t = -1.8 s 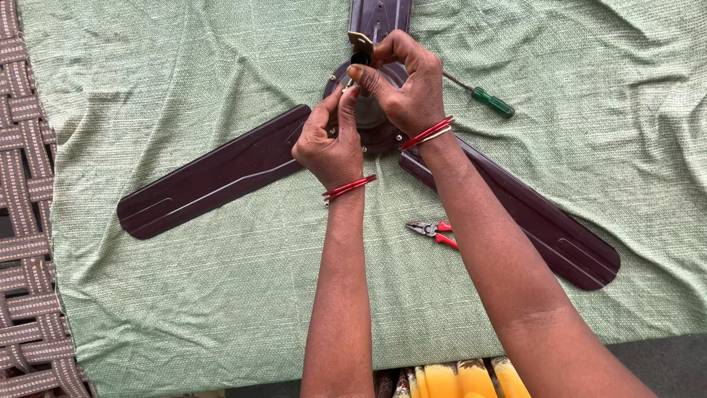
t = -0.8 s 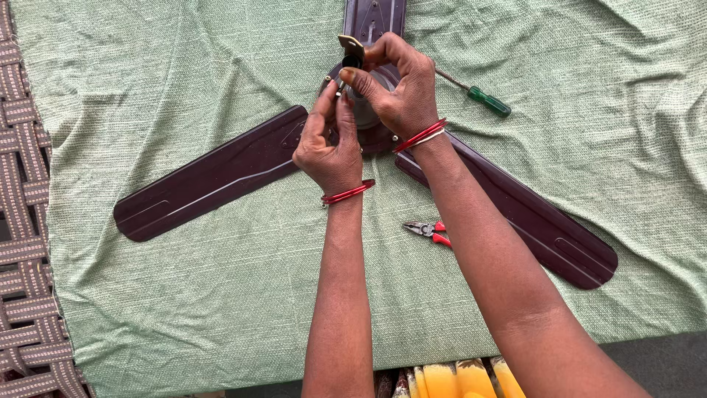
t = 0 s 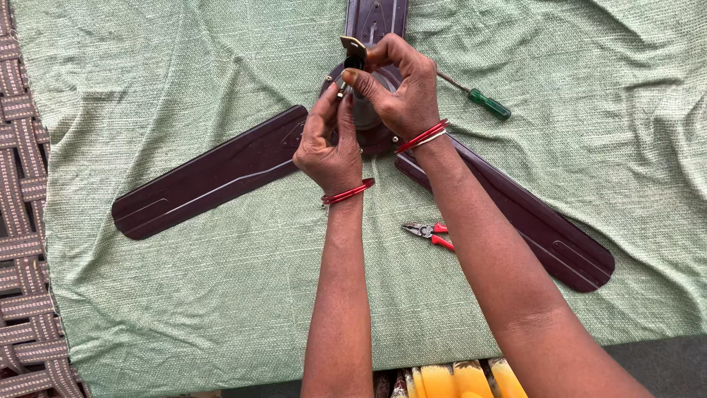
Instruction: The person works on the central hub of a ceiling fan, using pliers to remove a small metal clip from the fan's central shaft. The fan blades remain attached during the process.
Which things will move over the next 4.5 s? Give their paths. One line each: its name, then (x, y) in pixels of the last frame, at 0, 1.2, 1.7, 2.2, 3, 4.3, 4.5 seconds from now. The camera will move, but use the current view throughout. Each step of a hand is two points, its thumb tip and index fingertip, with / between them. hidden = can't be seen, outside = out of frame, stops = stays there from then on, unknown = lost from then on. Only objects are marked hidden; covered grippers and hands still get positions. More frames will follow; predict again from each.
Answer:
black tubular fan shaft: (353, 65) (355, 65) (352, 66) (353, 67) (349, 70) (344, 78) (345, 79)
brass shackle plate: (353, 46) (355, 47) (352, 49) (352, 54) (346, 58) (337, 75) (336, 75)
steel bolt with nut: (342, 90) (345, 89) (345, 86) (348, 92) (345, 96) (362, 84) (365, 82)
left hand: (348, 101)/(334, 86) (351, 100)/(340, 92) (349, 101)/(340, 94) (348, 107)/(341, 95) (350, 110)/(340, 104) (381, 86)/(339, 49) (380, 86)/(341, 51)
right hand: (345, 77)/(365, 71) (347, 77)/(367, 70) (355, 84)/(365, 69) (347, 79)/(366, 72) (349, 78)/(363, 74) (354, 77)/(346, 66) (375, 66)/(365, 70)

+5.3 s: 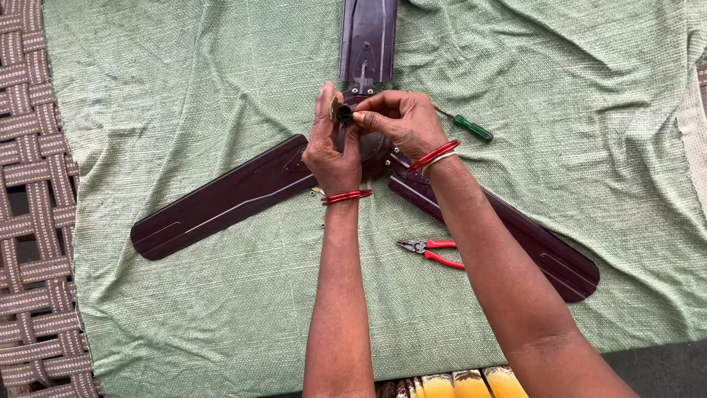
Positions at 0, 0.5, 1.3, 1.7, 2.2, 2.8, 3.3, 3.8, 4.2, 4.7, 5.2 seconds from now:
black tubular fan shaft: (345, 114) (348, 106) (355, 106) stops
brass shackle plate: (334, 108) (333, 98) (343, 100) stops
left hand: (364, 117)/(335, 88) (349, 113)/(322, 91) (350, 114)/(342, 91) (369, 115)/(347, 100) (366, 104)/(347, 98) (364, 105)/(347, 104) stops
right hand: (359, 118)/(358, 111) (363, 112)/(365, 103) (380, 114)/(381, 102) (382, 105)/(385, 97) (380, 107)/(382, 97) (381, 104)/(383, 94) (374, 105)/(379, 96) (372, 111)/(375, 99) (370, 103)/(376, 97) (376, 105)/(377, 106) (373, 110)/(377, 99)

